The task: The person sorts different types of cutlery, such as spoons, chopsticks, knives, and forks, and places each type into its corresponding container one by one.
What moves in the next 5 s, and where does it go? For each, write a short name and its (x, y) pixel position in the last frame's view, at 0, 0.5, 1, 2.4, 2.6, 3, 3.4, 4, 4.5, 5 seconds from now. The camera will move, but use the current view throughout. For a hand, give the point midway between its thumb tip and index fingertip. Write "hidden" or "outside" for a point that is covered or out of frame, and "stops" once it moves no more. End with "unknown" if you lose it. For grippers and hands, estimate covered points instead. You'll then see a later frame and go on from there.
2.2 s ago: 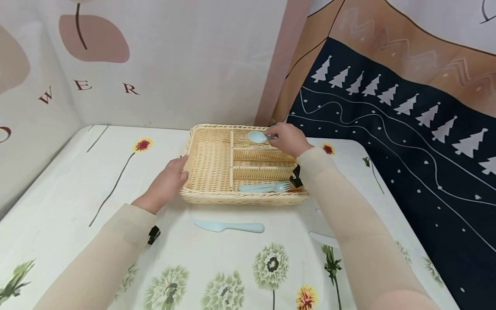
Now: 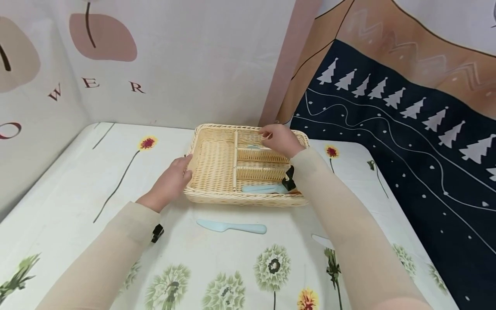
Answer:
right hand: (253, 138) (244, 148) (234, 164) (219, 212) (218, 216) (220, 222) (221, 224) (223, 226) (226, 230) (227, 229)

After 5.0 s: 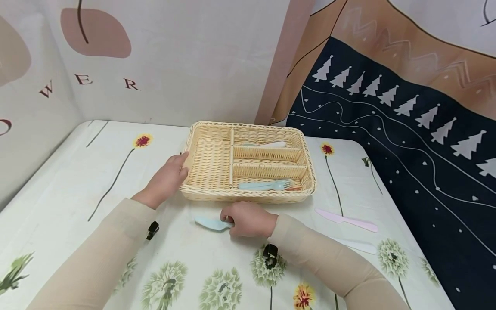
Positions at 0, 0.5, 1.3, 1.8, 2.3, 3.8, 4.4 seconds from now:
light blue plastic knife: (228, 225) (225, 222) (220, 209) (222, 190) (221, 173) (203, 146) (200, 154)
right hand: (224, 227) (218, 224) (212, 211) (213, 193) (211, 173) (193, 143) (192, 150)

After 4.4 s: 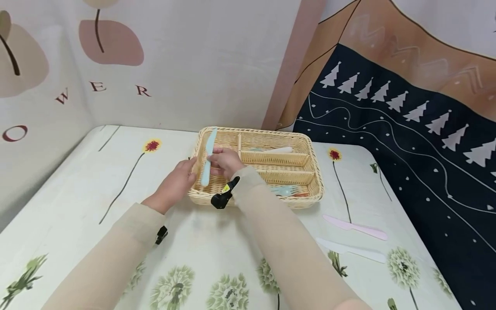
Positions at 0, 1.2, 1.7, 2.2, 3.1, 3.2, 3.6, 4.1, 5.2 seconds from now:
light blue plastic knife: (208, 158) (203, 168) (204, 172) stops
right hand: (201, 155) (196, 169) (198, 169) (199, 157) (214, 164) (218, 167) (236, 179) (257, 190) (323, 210)

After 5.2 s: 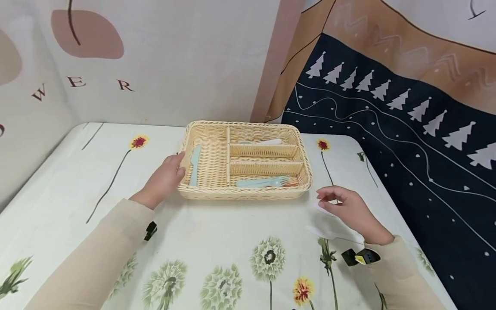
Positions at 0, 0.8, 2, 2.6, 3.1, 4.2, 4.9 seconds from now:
white plastic knife: (335, 235) (335, 235) (340, 240) (333, 236) (309, 225) (249, 181) (225, 154)
right hand: (312, 199) (327, 224) (329, 238) (323, 233) (298, 216) (239, 181) (214, 154)

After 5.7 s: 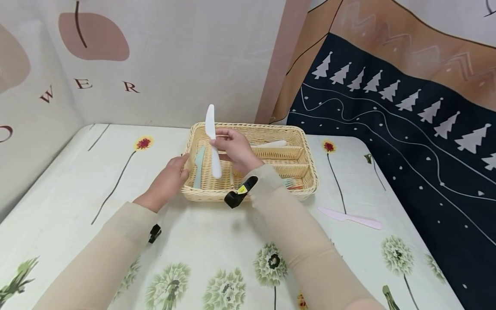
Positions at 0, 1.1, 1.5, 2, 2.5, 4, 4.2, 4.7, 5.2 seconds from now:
white plastic knife: (213, 142) (203, 158) (201, 163) (201, 166) (202, 168) stops
right hand: (203, 137) (194, 153) (192, 160) (193, 165) (195, 160) (242, 160) (249, 163) (281, 171) (313, 182)

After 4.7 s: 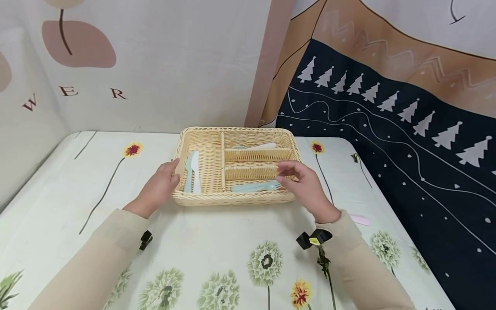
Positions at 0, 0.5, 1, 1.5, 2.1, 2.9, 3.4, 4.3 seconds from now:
pink plastic knife: (355, 219) (355, 219) (355, 219) (355, 219) (340, 216) (342, 210) (340, 190) (309, 167)
right hand: (270, 172) (302, 182) (319, 198) (327, 209) (332, 218) (335, 214) (333, 192) (301, 167)

